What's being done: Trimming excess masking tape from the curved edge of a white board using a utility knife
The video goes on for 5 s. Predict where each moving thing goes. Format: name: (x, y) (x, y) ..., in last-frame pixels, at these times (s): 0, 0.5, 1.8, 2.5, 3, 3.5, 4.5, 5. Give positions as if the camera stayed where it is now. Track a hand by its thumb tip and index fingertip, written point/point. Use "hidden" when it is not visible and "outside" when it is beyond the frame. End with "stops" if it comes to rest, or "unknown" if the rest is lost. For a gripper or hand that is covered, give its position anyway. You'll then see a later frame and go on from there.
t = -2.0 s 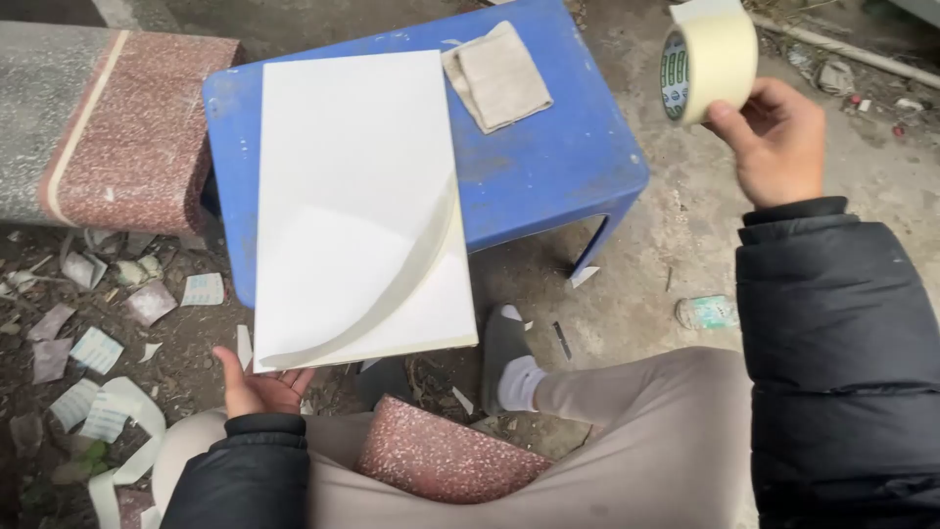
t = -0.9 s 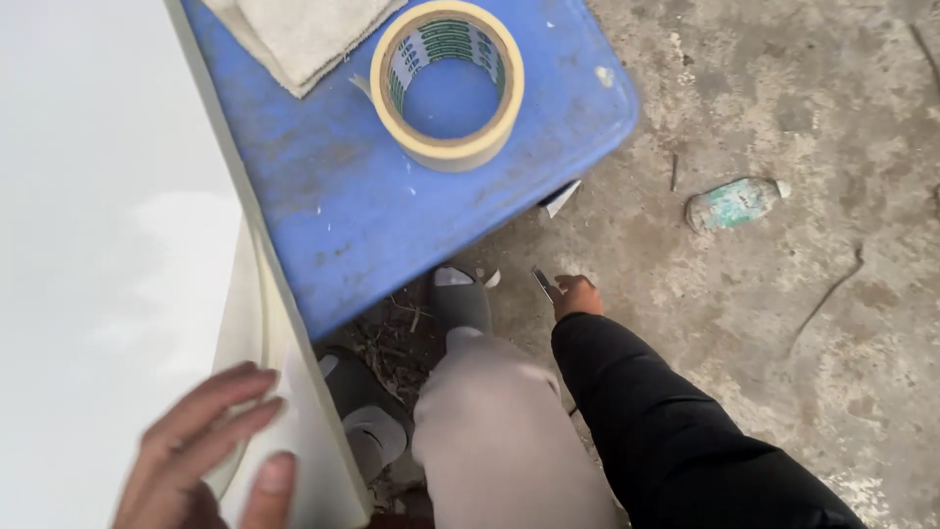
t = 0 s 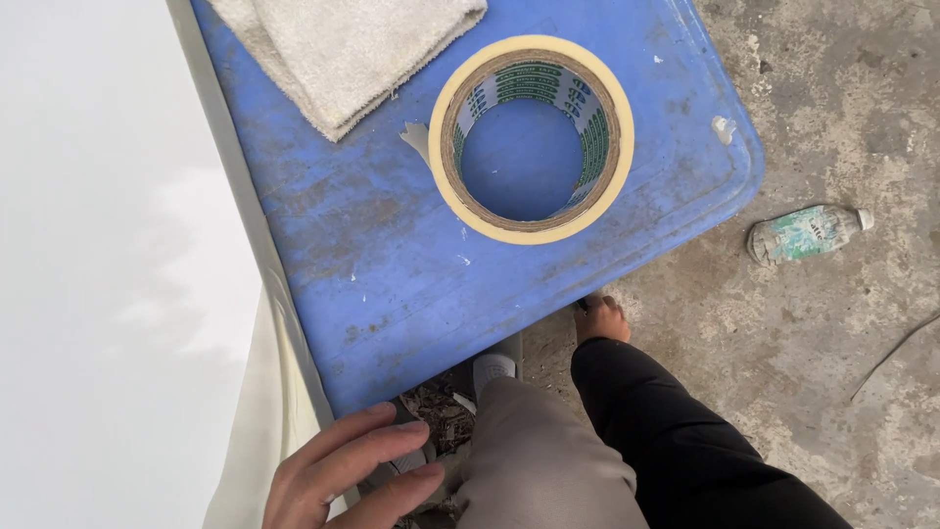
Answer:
dark utility knife blade: (583, 304) (635, 329) (418, 332) (436, 500) (432, 516) (434, 464) (405, 480) (445, 428)
white rectangular board: (117, 264) (117, 264) (76, 360) outside stops
left hand: (419, 492)/(452, 463) outside outside outside outside outside outside outside
right hand: (576, 308)/(585, 304) (667, 352)/(640, 334) (431, 425)/(426, 388) outside outside outside outside outside/(475, 516)

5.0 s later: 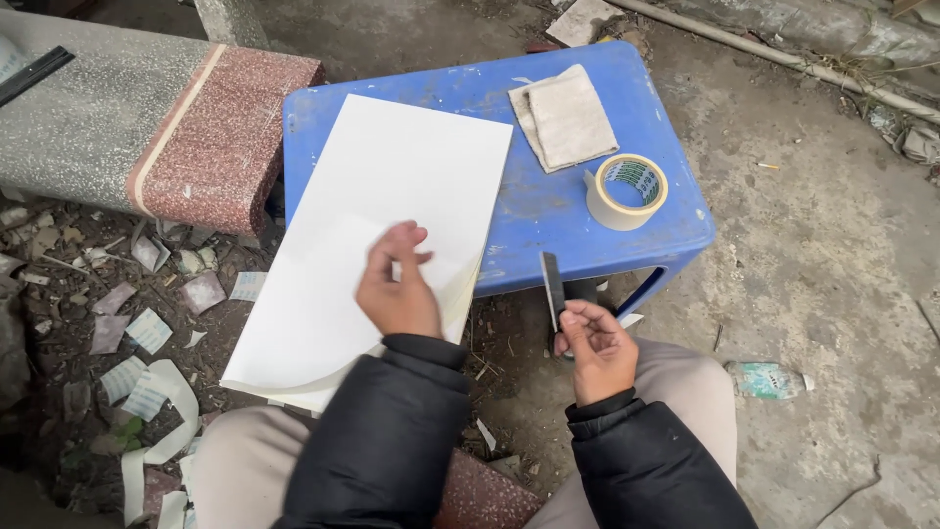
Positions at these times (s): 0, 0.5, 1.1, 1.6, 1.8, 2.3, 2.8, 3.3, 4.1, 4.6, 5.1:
dark utility knife blade: (554, 289) (489, 228) (477, 224) (507, 247) (487, 225) (486, 265) (477, 231) (491, 297) (477, 317) (466, 260) (475, 343)
strip of excess masking tape: (345, 373) (345, 373) (345, 373) (345, 373) (345, 373) (345, 373) (345, 373) (445, 299) (427, 319) (420, 343) (397, 380)
left hand: (403, 233)/(421, 238) (473, 286)/(454, 280) (464, 279)/(460, 287) (463, 281)/(459, 284) (471, 276)/(463, 268) (472, 273)/(466, 276) (469, 276)/(465, 275) (465, 278)/(468, 274) (460, 285)/(471, 274) (452, 298)/(475, 280) (455, 308)/(485, 294)
right hand: (568, 314)/(569, 305) (504, 247)/(510, 242) (497, 242)/(497, 238) (522, 269)/(527, 264) (506, 244)/(509, 239) (506, 287)/(508, 281) (500, 249)/(500, 247) (505, 317)/(507, 311) (489, 333)/(490, 326) (486, 295)/(488, 287) (492, 368)/(492, 358)

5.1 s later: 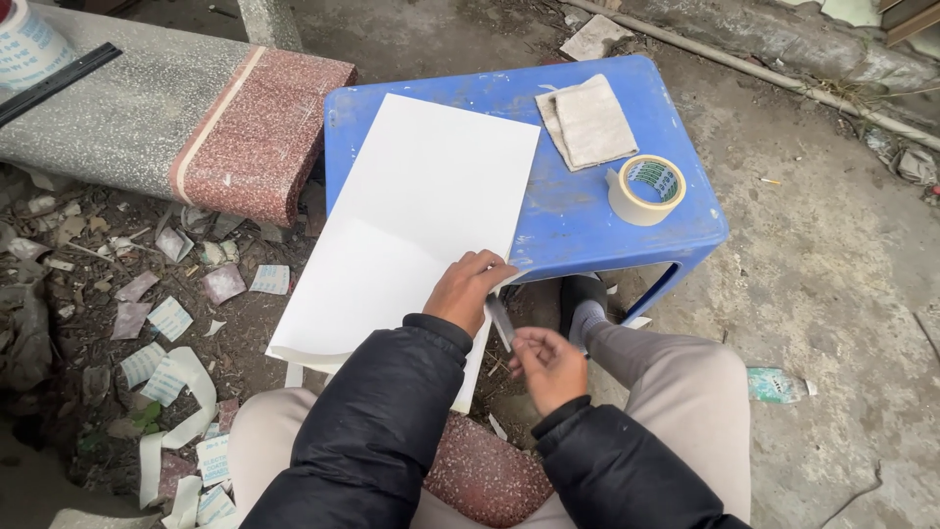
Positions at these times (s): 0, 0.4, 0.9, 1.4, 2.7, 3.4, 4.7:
dark utility knife blade: (501, 323) (493, 299) (488, 337) (475, 311) (444, 349) hidden (556, 280)
strip of excess masking tape: (501, 284) (497, 285) (504, 292) (495, 283) (496, 297) (458, 304) (530, 309)
left hand: (485, 288)/(514, 275) (481, 288)/(510, 275) (486, 290)/(515, 280) (472, 283)/(498, 266) (481, 298)/(506, 275) (444, 309)/(457, 289) (513, 281)/(511, 280)
right hand: (517, 346)/(517, 338) (506, 305)/(505, 297) (504, 356)/(503, 347) (483, 313)/(484, 308) (451, 353)/(452, 355) (491, 386)/(485, 389) (564, 303)/(564, 299)

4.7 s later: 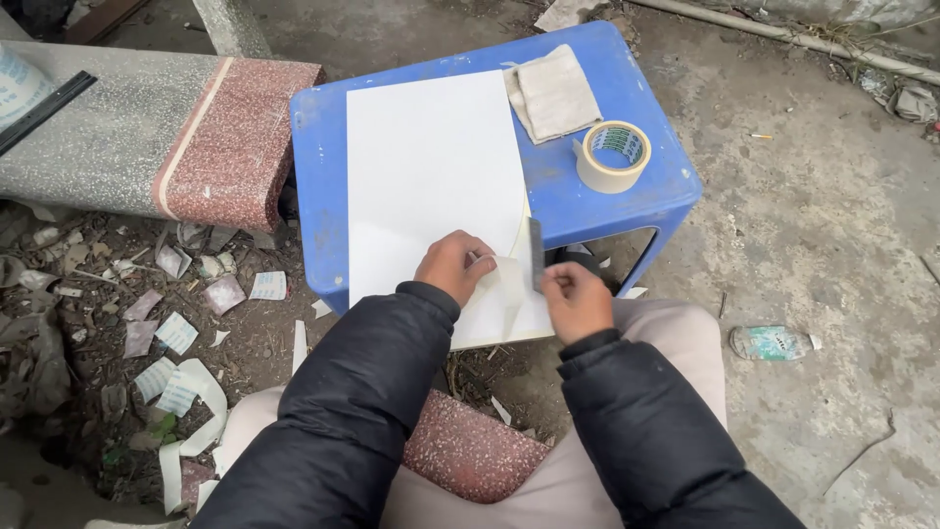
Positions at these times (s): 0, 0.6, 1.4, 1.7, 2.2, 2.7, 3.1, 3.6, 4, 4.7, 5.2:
dark utility knife blade: (536, 254) (516, 251) (489, 248) (503, 252) (495, 281) (499, 274) (489, 319) (474, 284) (499, 286) (486, 285) (474, 277)
strip of excess masking tape: (507, 285) (505, 295) (481, 284) (470, 289) (470, 287) (465, 298) (457, 310) (450, 306) (449, 286) (483, 279) (484, 277)
left hand: (491, 260)/(490, 259) (503, 264)/(508, 265) (477, 260)/(486, 258) (468, 264)/(476, 260) (466, 261)/(483, 259) (460, 272)/(477, 269) (453, 283)/(469, 279) (438, 284)/(455, 278) (430, 262)/(441, 245) (455, 320)/(451, 289) (463, 283)/(463, 275)
right hand: (546, 277)/(546, 272) (512, 279)/(513, 269) (504, 280)/(513, 281) (516, 275)/(525, 267) (505, 290)/(509, 287) (516, 297)/(520, 291) (499, 341)/(504, 336) (489, 310)/(494, 304) (515, 309)/(521, 304) (502, 309)/(507, 304) (489, 300)/(493, 294)

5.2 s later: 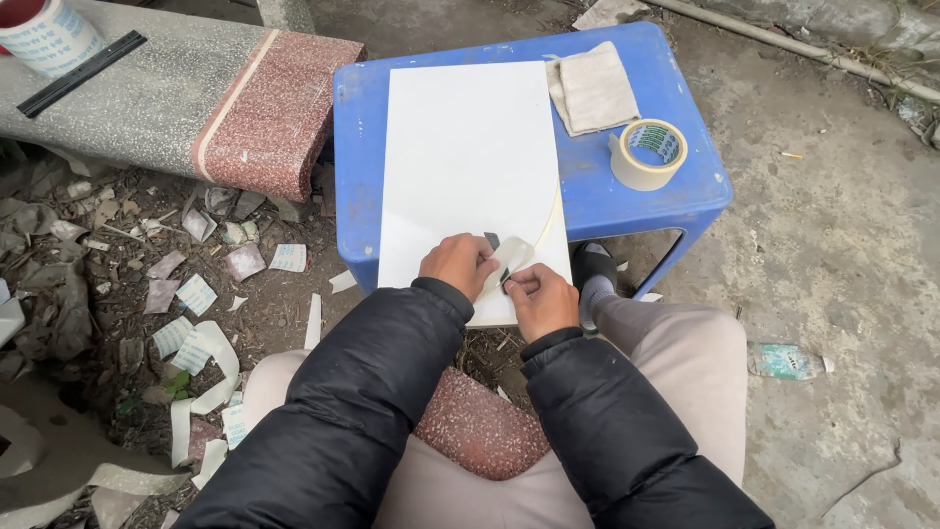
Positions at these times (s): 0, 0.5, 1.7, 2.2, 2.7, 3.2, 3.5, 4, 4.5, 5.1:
dark utility knife blade: (499, 260) (512, 293) (500, 287) (541, 262) (562, 256) (503, 276) (500, 274) (505, 272) (497, 283) (488, 294)
strip of excess masking tape: (510, 260) (515, 275) (509, 275) (510, 264) (498, 244) (467, 262) (463, 272) (476, 281) (469, 274) (469, 277)
left hand: (490, 264)/(489, 257) (493, 259)/(493, 256) (486, 263)/(489, 259) (488, 255)/(497, 243) (493, 265)/(489, 271) (446, 264)/(467, 228) (473, 270)/(464, 274) (475, 280)/(486, 265) (471, 274)/(474, 274) (469, 274)/(471, 276)
right hand: (512, 283)/(516, 279) (530, 315)/(531, 310) (510, 303)/(516, 301) (560, 282)/(561, 279) (572, 282)/(573, 282) (518, 298)/(525, 288) (509, 298)/(516, 287) (515, 294)/(521, 284) (510, 306)/(512, 297) (495, 314)/(494, 311)

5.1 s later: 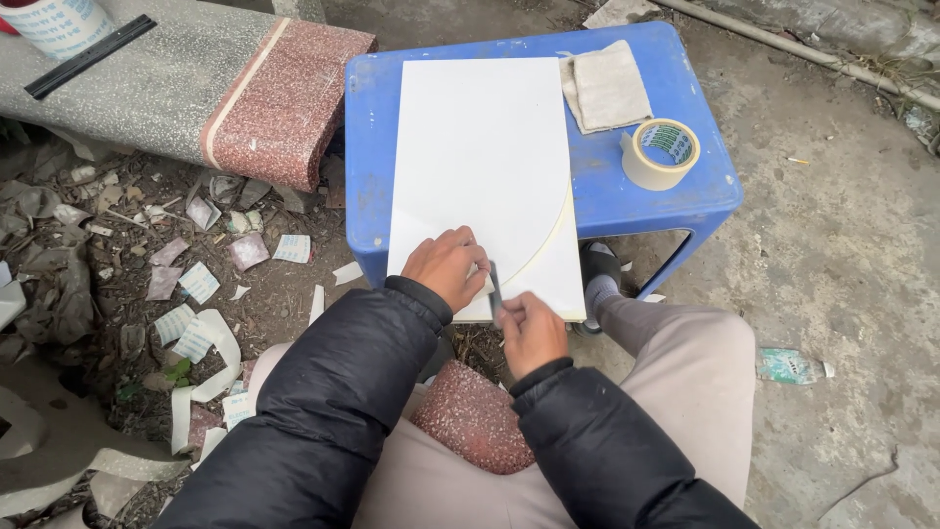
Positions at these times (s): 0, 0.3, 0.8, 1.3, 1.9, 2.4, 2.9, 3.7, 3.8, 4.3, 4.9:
dark utility knife blade: (495, 292) (499, 292) (489, 321) (477, 327) (465, 331) (455, 331) (446, 327) (385, 364) (400, 359) (477, 331) (485, 321)
strip of excess masking tape: (477, 275) (475, 276) (473, 280) (470, 281) (459, 281) (446, 278) (431, 272) (398, 240) (368, 236) (200, 286) (223, 324)
left hand: (477, 272)/(479, 274) (475, 271)/(476, 273) (474, 270)/(476, 273) (470, 273)/(472, 273) (458, 269)/(461, 269) (449, 261)/(452, 262) (438, 245)/(441, 249) (403, 223)/(408, 223) (365, 216)/(378, 208) (207, 292)/(214, 274) (219, 334)/(198, 300)
right hand: (502, 312)/(501, 309) (517, 309)/(516, 305) (503, 335)/(502, 331) (486, 347)/(486, 343) (473, 354)/(474, 347) (463, 355)/(465, 348) (451, 353)/(451, 348) (399, 388)/(398, 390) (413, 384)/(409, 385) (492, 360)/(489, 354) (499, 352)/(497, 342)

